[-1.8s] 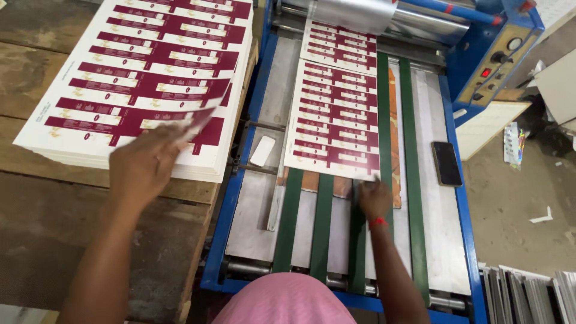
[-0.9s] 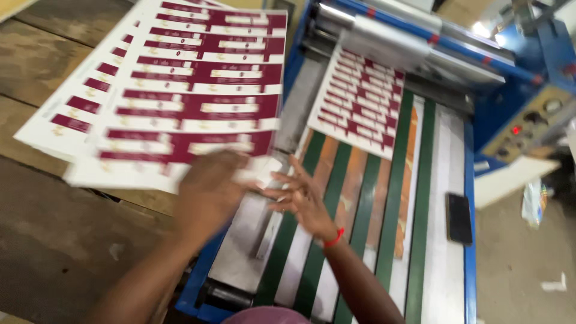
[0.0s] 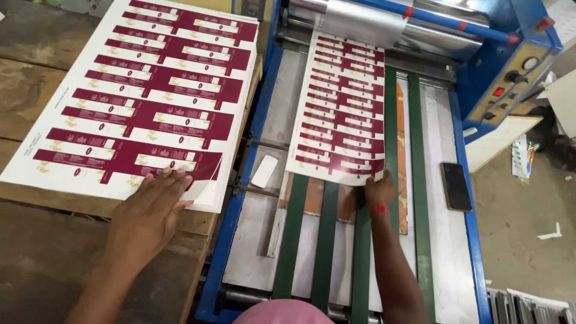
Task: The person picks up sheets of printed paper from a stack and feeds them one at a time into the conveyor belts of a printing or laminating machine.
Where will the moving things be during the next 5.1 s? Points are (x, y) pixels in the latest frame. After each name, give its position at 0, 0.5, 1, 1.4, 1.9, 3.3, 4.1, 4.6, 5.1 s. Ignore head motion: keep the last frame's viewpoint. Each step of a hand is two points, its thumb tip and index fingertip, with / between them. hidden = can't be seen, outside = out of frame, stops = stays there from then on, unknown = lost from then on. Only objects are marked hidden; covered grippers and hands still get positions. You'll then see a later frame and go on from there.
maroon and white printed sheet: (342, 121) (356, 94) (356, 94) (356, 94) (356, 94) hidden hidden hidden hidden
maroon and white printed sheet: (153, 95) (158, 103) (312, 155) (338, 152) (341, 119) (341, 119) hidden hidden hidden
maroon and white printed sheet: hidden hidden (152, 101) (152, 101) (146, 107) (337, 135) (354, 77) stops
maroon and white printed sheet: hidden hidden hidden hidden hidden (146, 104) (323, 185) (336, 157) (343, 125)
maroon and white printed sheet: hidden hidden hidden hidden hidden hidden (139, 100) (151, 103) (182, 129)
left hand: (183, 202)/(188, 176) (194, 184)/(194, 165) (214, 204)/(201, 169) (192, 202)/(192, 172) (162, 176)/(169, 160) (182, 192)/(183, 178) (200, 204)/(184, 169) (188, 194)/(187, 169) (219, 204)/(219, 179)
right hand: (371, 177)/(386, 168) (350, 178)/(349, 171) (366, 234)/(381, 219) (370, 210)/(388, 201) (355, 186)/(364, 179) (367, 191)/(384, 185) (375, 263)/(389, 251) (370, 216)/(382, 208) (305, 217)/(305, 196)

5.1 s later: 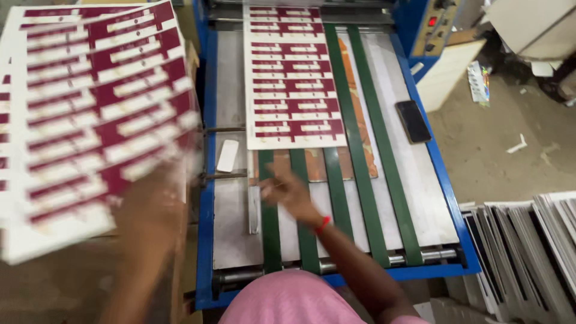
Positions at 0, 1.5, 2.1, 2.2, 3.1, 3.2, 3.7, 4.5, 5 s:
maroon and white printed sheet: (104, 121) (292, 106) (268, 50) (268, 50) (268, 50) (268, 50) hidden hidden hidden
maroon and white printed sheet: hidden (63, 105) (247, 148) (292, 158) (295, 109) (293, 108) (289, 64) (254, 2) (254, 2)
maroon and white printed sheet: hidden hidden (64, 104) (64, 104) (64, 104) (64, 104) (72, 109) (248, 113) (299, 90)
left hand: (179, 192)/(173, 168) (96, 161)/(101, 163) (160, 200)/(141, 179) (159, 201)/(134, 170) (146, 192)/(137, 173) (145, 191)/(137, 172) (145, 197)/(138, 177) (205, 190)/(186, 168) (159, 193)/(149, 171)
right hand: (278, 187)/(274, 168) (337, 166)/(348, 158) (337, 203)/(352, 184) (357, 221)/(375, 207) (345, 160)/(352, 149) (344, 158)/(352, 145) (331, 112)/(340, 101) (333, 164)/(345, 143) (341, 136)/(354, 123)

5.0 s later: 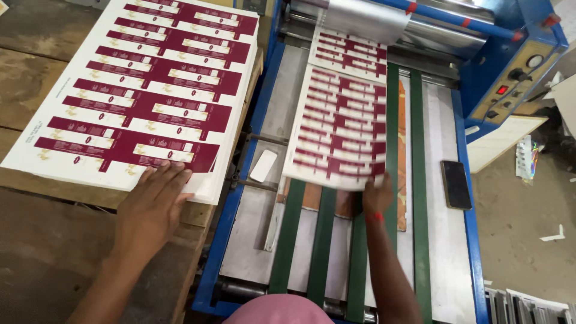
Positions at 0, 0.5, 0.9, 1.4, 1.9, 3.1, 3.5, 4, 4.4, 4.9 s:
maroon and white printed sheet: (342, 126) (345, 99) (347, 79) (347, 79) (347, 79) hidden hidden hidden hidden hidden
maroon and white printed sheet: (151, 90) (152, 94) (222, 126) (335, 163) (342, 117) (338, 71) (338, 71) hidden hidden hidden
maroon and white printed sheet: hidden hidden (97, 107) (97, 107) (147, 99) (336, 149) (332, 129) (346, 97) stops
maroon and white printed sheet: hidden hidden hidden hidden hidden (146, 98) (136, 105) (261, 160) (331, 190) (336, 140)
left hand: (188, 194)/(186, 171) (173, 182)/(177, 166) (282, 223)/(277, 196) (183, 194)/(178, 163) (170, 185)/(175, 167) (187, 194)/(185, 170) (168, 178)/(172, 161) (223, 206)/(210, 181) (187, 194)/(179, 169) (171, 181)/(171, 171)
right hand: (370, 179)/(387, 170) (368, 158)/(386, 150) (308, 196)/(316, 170) (372, 227)/(385, 217) (371, 172)/(388, 166) (366, 203)/(383, 194) (360, 187)/(372, 184) (347, 220)/(356, 201) (371, 261)/(384, 250) (368, 198)/(385, 192)

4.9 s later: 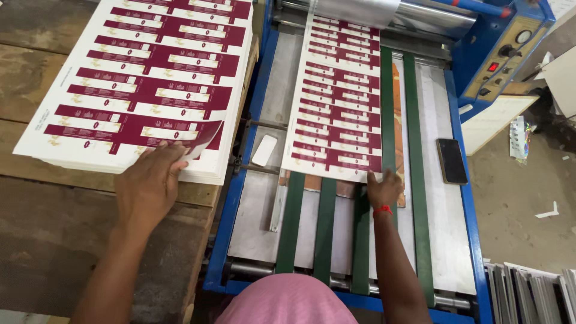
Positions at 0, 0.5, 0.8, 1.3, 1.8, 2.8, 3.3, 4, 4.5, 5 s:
maroon and white printed sheet: (337, 119) (343, 46) (343, 46) (343, 46) (343, 46) hidden hidden hidden hidden hidden
maroon and white printed sheet: (148, 79) (223, 120) (326, 154) (337, 144) (338, 53) (338, 53) (338, 53) hidden hidden hidden
maroon and white printed sheet: hidden (146, 75) (146, 75) (146, 75) (147, 80) (333, 170) (334, 123) (353, 60) stops
maroon and white printed sheet: hidden hidden hidden hidden hidden (149, 73) (143, 78) (317, 160) (337, 162) (334, 121)
maroon and white printed sheet: hidden hidden hidden hidden hidden hidden hidden (152, 76) (152, 76) (143, 64)
left hand: (180, 158)/(179, 148) (271, 199)/(269, 186) (207, 177)/(191, 144) (191, 166)/(189, 145) (184, 145)/(188, 132) (205, 172)/(195, 145) (168, 143)/(173, 139) (201, 172)/(187, 142) (203, 165)/(195, 145) (137, 124)/(144, 129)
right hand: (371, 174)/(388, 168) (308, 183)/(317, 156) (381, 242)/(392, 225) (372, 207)/(385, 195) (341, 188)/(351, 176) (369, 238)/(386, 229) (370, 185)/(387, 181) (371, 237)/(383, 222) (373, 223)/(385, 210) (355, 188)/(359, 182)

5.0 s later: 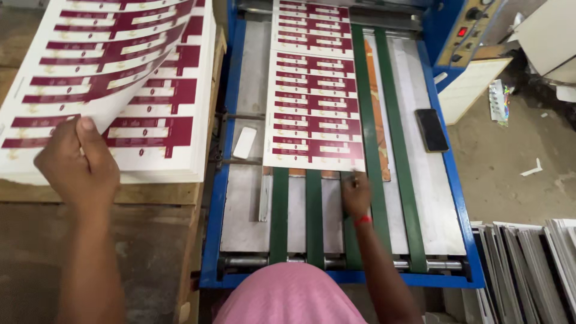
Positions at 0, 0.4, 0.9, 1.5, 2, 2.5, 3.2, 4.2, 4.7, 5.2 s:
maroon and white printed sheet: (315, 110) (313, 37) (313, 37) (313, 37) (313, 37) hidden hidden hidden hidden hidden
maroon and white printed sheet: (104, 67) (219, 119) (329, 187) (322, 124) (312, 49) (312, 49) (312, 49) hidden hidden hidden
maroon and white printed sheet: (167, 112) (167, 112) (167, 112) (121, 81) (218, 119) (327, 189) (322, 125) (317, 42) stops
maroon and white printed sheet: hidden hidden hidden hidden (69, 90) (69, 90) (119, 83) (333, 186) (320, 140) (313, 40)
maroon and white printed sheet: hidden hidden hidden hidden hidden hidden hidden (118, 80) (124, 80) (165, 96)
left hand: (110, 131)/(118, 135) (265, 192)/(258, 171) (187, 171)/(169, 143) (167, 155)/(166, 143) (246, 186)/(246, 173) (188, 176)/(174, 150) (169, 163)/(166, 155) (187, 175)/(177, 149) (175, 166)/(176, 151) (229, 171)/(229, 152)
right hand: (344, 175)/(349, 169) (307, 182)/(311, 154) (378, 254)/(389, 241) (364, 178)/(380, 168) (320, 181)/(327, 156) (377, 261)/(388, 246) (362, 183)/(376, 174) (374, 251)/(393, 244) (366, 191)/(376, 186) (297, 198)/(304, 168)

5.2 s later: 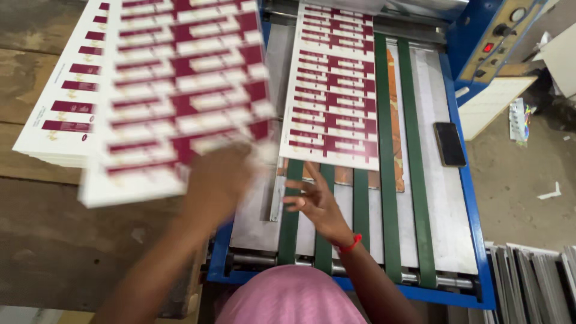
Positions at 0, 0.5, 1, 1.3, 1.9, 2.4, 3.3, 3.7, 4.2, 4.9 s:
maroon and white printed sheet: (180, 90) (337, 160) (332, 153) (329, 127) (333, 55) (333, 55) (333, 55) hidden hidden hidden
maroon and white printed sheet: (68, 95) (68, 95) (144, 71) (136, 73) (231, 132) (315, 198) (343, 82) stops
maroon and white printed sheet: hidden hidden hidden hidden (89, 84) (89, 84) (147, 95) (265, 149) (326, 189) (324, 128)
maroon and white printed sheet: hidden hidden hidden hidden hidden hidden hidden (118, 90) (118, 90) (98, 100)
left hand: (239, 166)/(240, 148) (201, 171)/(189, 140) (199, 158)/(194, 140) (185, 148)/(184, 136) (245, 187)/(238, 168) (200, 165)/(183, 138) (171, 132)/(172, 128) (245, 186)/(244, 180) (195, 167)/(186, 140) (153, 133)/(157, 139)
right hand: (304, 196)/(311, 167) (382, 238)/(395, 226) (370, 214)/(384, 201) (370, 186)/(385, 176) (327, 188)/(336, 164) (376, 265)/(388, 254) (331, 196)/(336, 184) (339, 197)/(350, 171) (363, 259)/(380, 247) (351, 193)/(358, 188)

